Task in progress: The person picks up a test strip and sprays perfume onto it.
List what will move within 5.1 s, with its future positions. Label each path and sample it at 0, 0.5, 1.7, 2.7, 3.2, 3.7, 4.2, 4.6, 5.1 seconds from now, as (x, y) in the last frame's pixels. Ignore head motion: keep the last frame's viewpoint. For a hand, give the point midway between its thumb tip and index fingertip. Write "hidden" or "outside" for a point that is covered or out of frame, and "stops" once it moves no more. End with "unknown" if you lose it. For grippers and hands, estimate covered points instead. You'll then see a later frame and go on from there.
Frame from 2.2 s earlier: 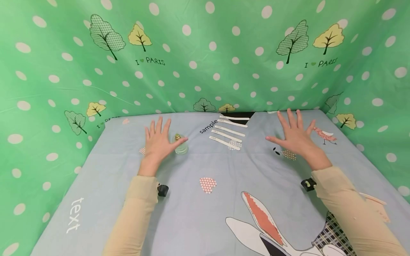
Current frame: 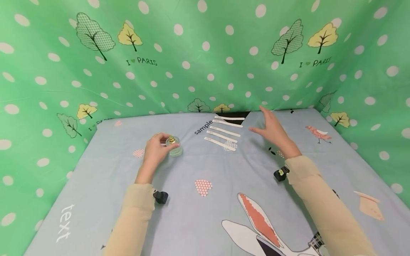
right hand: (254, 116) (253, 114) (246, 113) (242, 116) stops

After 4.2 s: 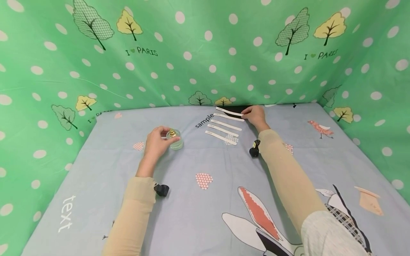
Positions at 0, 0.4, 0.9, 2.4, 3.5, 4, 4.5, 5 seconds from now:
glass perfume bottle with gold nozzle: (175, 139) (175, 139) (174, 138) (174, 138) (172, 131) (170, 129) stops
left hand: (171, 134) (171, 134) (172, 136) (173, 137) (171, 130) (170, 126) (169, 124) (171, 122)

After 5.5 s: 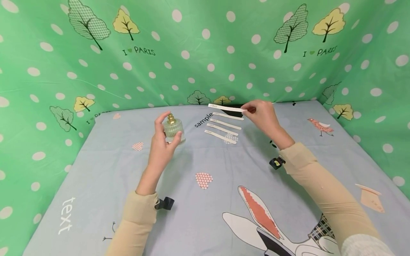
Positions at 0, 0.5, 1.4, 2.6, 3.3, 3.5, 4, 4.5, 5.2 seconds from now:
glass perfume bottle with gold nozzle: (174, 127) (177, 129) (183, 130) (186, 132) (188, 133) (189, 134) (190, 134) stops
white paper test strip: (226, 108) (223, 109) (220, 112) (215, 114) (213, 116) (213, 116) (212, 117) stops
left hand: (172, 122) (177, 123) (183, 125) (186, 126) (188, 128) (189, 128) (191, 129) stops
right hand: (241, 109) (239, 110) (236, 111) (231, 114) (229, 116) (229, 116) stops

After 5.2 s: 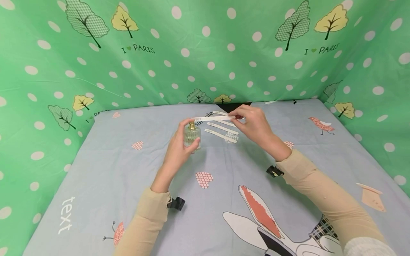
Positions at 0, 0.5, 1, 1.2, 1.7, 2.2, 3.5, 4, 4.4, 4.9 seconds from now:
glass perfume bottle with gold nozzle: (192, 134) (189, 132) (188, 132) (188, 132) (188, 132) (186, 131) (184, 131) stops
white paper test strip: (212, 119) (212, 119) (214, 119) (215, 119) (219, 116) (223, 114) (236, 109) (243, 108) (248, 107) (257, 105)
left hand: (194, 129) (190, 126) (189, 126) (189, 126) (189, 126) (187, 125) (184, 124) stops
right hand: (228, 117) (228, 118) (230, 118) (231, 118) (235, 116) (239, 114) (252, 111) (258, 109) (263, 108) (271, 107)

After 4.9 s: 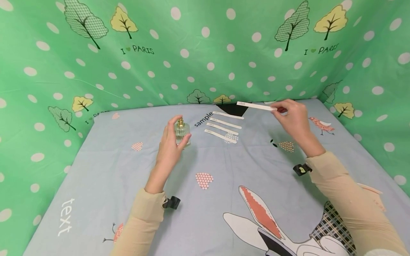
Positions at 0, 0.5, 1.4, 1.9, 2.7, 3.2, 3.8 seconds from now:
white paper test strip: (256, 106) (263, 107) (267, 112) (268, 116) (265, 122) stops
right hand: (270, 107) (276, 108) (280, 113) (281, 117) (283, 122) (281, 121) (278, 119)

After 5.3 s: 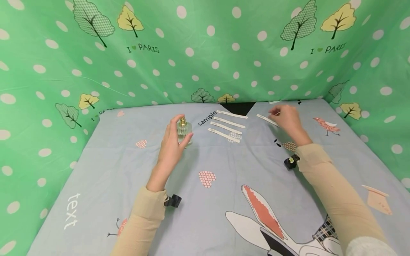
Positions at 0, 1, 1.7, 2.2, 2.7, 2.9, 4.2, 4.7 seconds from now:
right hand: (269, 114) (259, 111) (251, 110) (248, 110) (246, 113) (246, 115) (245, 118) (245, 118)

